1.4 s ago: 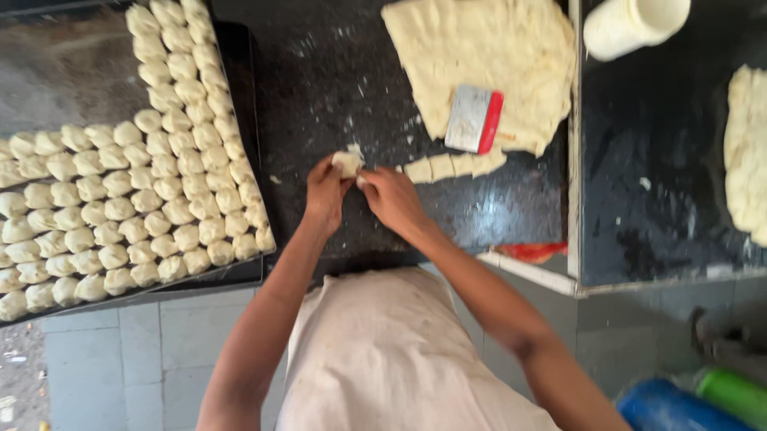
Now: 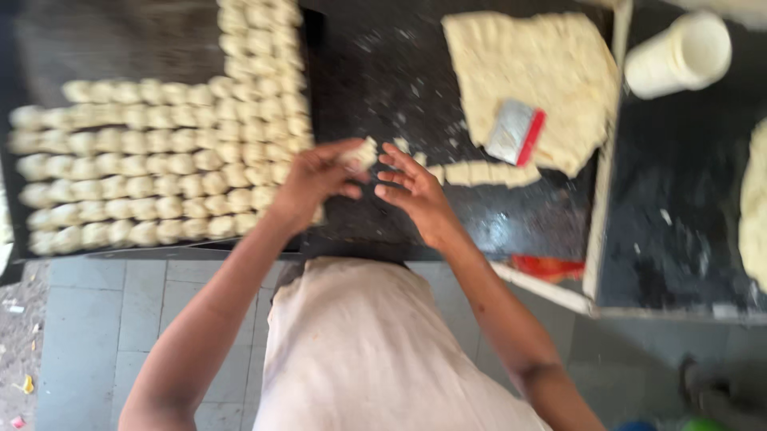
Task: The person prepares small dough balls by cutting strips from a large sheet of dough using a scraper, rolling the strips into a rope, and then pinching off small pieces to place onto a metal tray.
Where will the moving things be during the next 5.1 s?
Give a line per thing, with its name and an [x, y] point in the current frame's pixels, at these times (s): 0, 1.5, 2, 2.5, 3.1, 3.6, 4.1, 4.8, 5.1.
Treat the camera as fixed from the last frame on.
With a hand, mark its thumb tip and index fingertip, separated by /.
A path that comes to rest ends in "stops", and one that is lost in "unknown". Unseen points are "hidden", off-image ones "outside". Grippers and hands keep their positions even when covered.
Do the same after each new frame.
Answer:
small dough piece: [434, 175] [434, 175] [349, 136] [362, 153] [353, 156] [377, 176] [377, 171] [290, 155] [192, 189]
left hand: [353, 166]/[357, 141] [97, 105]/[53, 68] [394, 145]/[391, 130] [411, 171]/[410, 162] [409, 161]/[410, 153] [402, 189]/[406, 184] [374, 171]/[378, 167] [268, 167]/[274, 139] [182, 206]/[176, 168]
right hand: [381, 188]/[382, 156] [360, 185]/[357, 180] [420, 186]/[441, 162] [388, 209]/[390, 202] [429, 208]/[428, 189] [439, 197]/[435, 175] [403, 177]/[400, 154] [288, 192]/[275, 173] [148, 184]/[133, 152]

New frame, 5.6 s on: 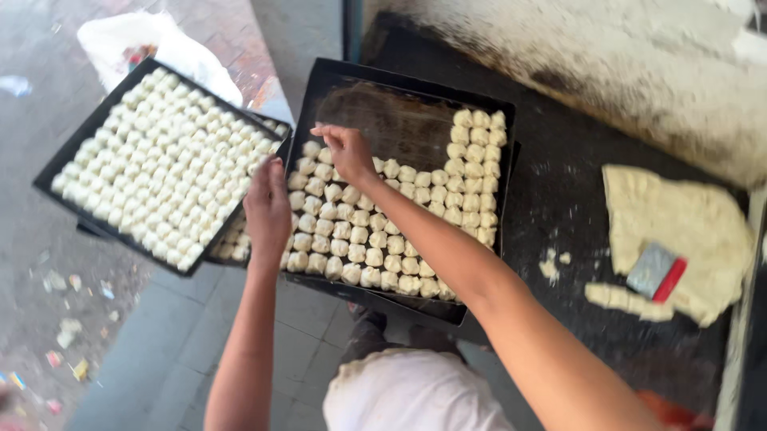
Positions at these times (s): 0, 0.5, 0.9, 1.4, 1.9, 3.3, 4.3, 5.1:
small dough piece: [596, 292] [596, 292] [533, 246] [542, 263] [537, 258] hidden [437, 150] [437, 150]
small dough piece: [616, 297] [616, 297] [616, 297] [616, 297] [616, 297] [616, 297] [527, 229] [481, 228]
left hand: [276, 163]/[273, 151] [341, 149]/[329, 120] [560, 260]/[567, 237] [585, 280]/[592, 267] [567, 268]/[564, 257] [428, 134]/[426, 113] [567, 242]/[567, 232] [509, 235]/[506, 209]
right hand: [315, 125]/[306, 121] [564, 289]/[568, 278] [576, 257]/[577, 244] [588, 276]/[579, 255] [579, 269]/[577, 252] [562, 271]/[565, 262] [618, 311]/[621, 311] [517, 230]/[501, 210]

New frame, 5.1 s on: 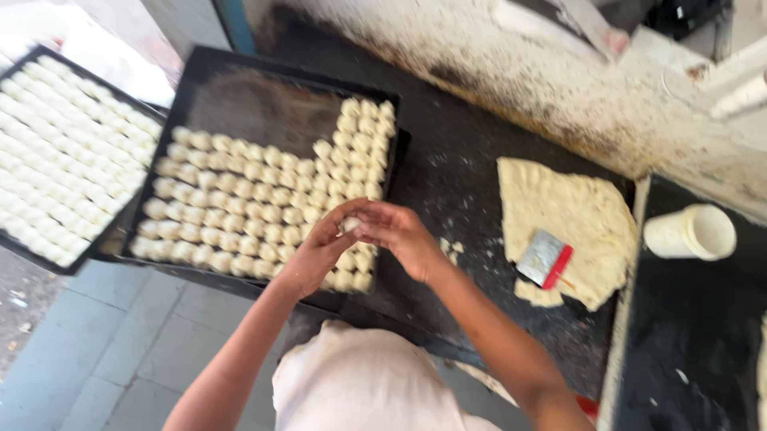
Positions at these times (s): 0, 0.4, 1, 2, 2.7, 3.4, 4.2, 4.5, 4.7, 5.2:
small dough piece: [350, 224] [282, 154] [288, 142] stops
small dough piece: [526, 290] [526, 290] [507, 280] [421, 262] [385, 230] [325, 216] [289, 163] [277, 146] [270, 134] [270, 134]
small dough piece: [548, 298] [548, 298] [548, 298] [548, 298] [548, 298] [548, 298] [548, 298] [548, 298] [539, 309] [462, 270]
left hand: [360, 230]/[364, 203] [279, 157]/[270, 135] [410, 256]/[421, 244] [417, 262]/[425, 249] [379, 231]/[380, 219] [320, 212]/[333, 200] [274, 146]/[277, 130] [334, 177]/[318, 142] [434, 258]/[444, 241] [461, 274]/[465, 263]
right hand: [364, 223]/[356, 204] [307, 141]/[299, 124] [508, 290]/[507, 278] [438, 261]/[439, 252] [391, 253]/[387, 244] [335, 254]/[347, 231] [323, 161]/[315, 146] [520, 300]/[520, 290] [543, 310]/[541, 301] [483, 291]/[479, 273]

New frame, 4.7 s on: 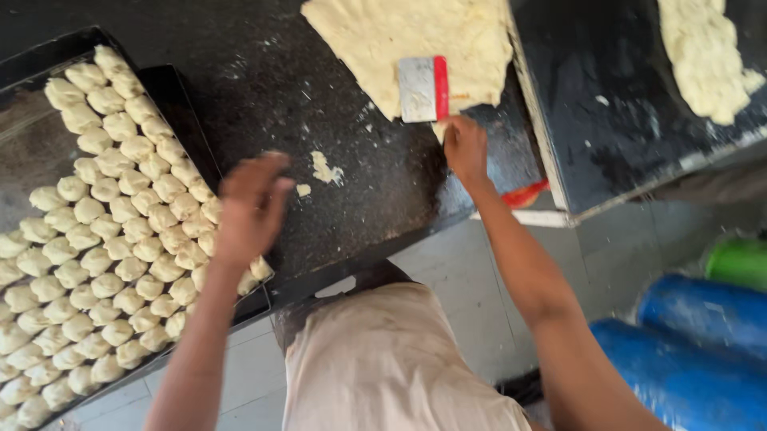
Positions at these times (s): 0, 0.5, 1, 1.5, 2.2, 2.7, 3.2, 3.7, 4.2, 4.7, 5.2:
metal dough scraper with red handle: [424, 89] [424, 89] [424, 89] [424, 89] [424, 89] [424, 89] [424, 89] [424, 89] [416, 73] [384, 42] [345, 5]
small dough piece: [442, 131] [316, 174] [279, 191] [258, 194] [158, 206] [52, 254] outside hidden hidden hidden hidden
ragged dough scrap: [321, 166] [321, 166] [321, 166] [321, 166] [321, 166] [321, 166] [321, 166] [321, 166] [314, 160] [306, 152] [282, 151]
left hand: [284, 184]/[277, 159] [324, 176]/[321, 160] [279, 194]/[271, 165] [266, 222]/[260, 192] [161, 219]/[128, 195] [51, 258]/[66, 222] outside outside [314, 153]/[306, 124] [311, 166]/[305, 147] [299, 168]/[289, 152]
right hand: [447, 129]/[439, 121] [345, 184]/[323, 172] [278, 184]/[257, 173] [280, 201]/[261, 176] [183, 212]/[154, 207] [74, 257]/[32, 261] outside [216, 161]/[214, 146] [408, 74]/[435, 47] outside [347, 13]/outside

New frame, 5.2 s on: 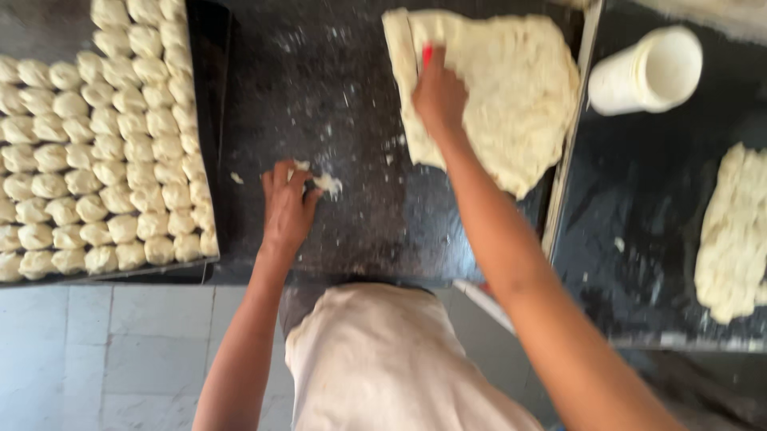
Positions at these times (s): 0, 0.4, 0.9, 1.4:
metal dough scraper with red handle: [424, 69] [451, 144] [483, 133] [483, 133]
long dough strip: [401, 78] [401, 78] [404, 114] [385, 160]
ragged dough scrap: [300, 170] [301, 162] [284, 146] [284, 146]
left hand: [309, 189]/[307, 171] [310, 174]/[308, 154] [312, 204]/[311, 184] [367, 201]/[356, 186]
right hand: [424, 68]/[441, 37] [449, 121]/[464, 107] [378, 65]/[391, 41] [415, 146]/[410, 125]

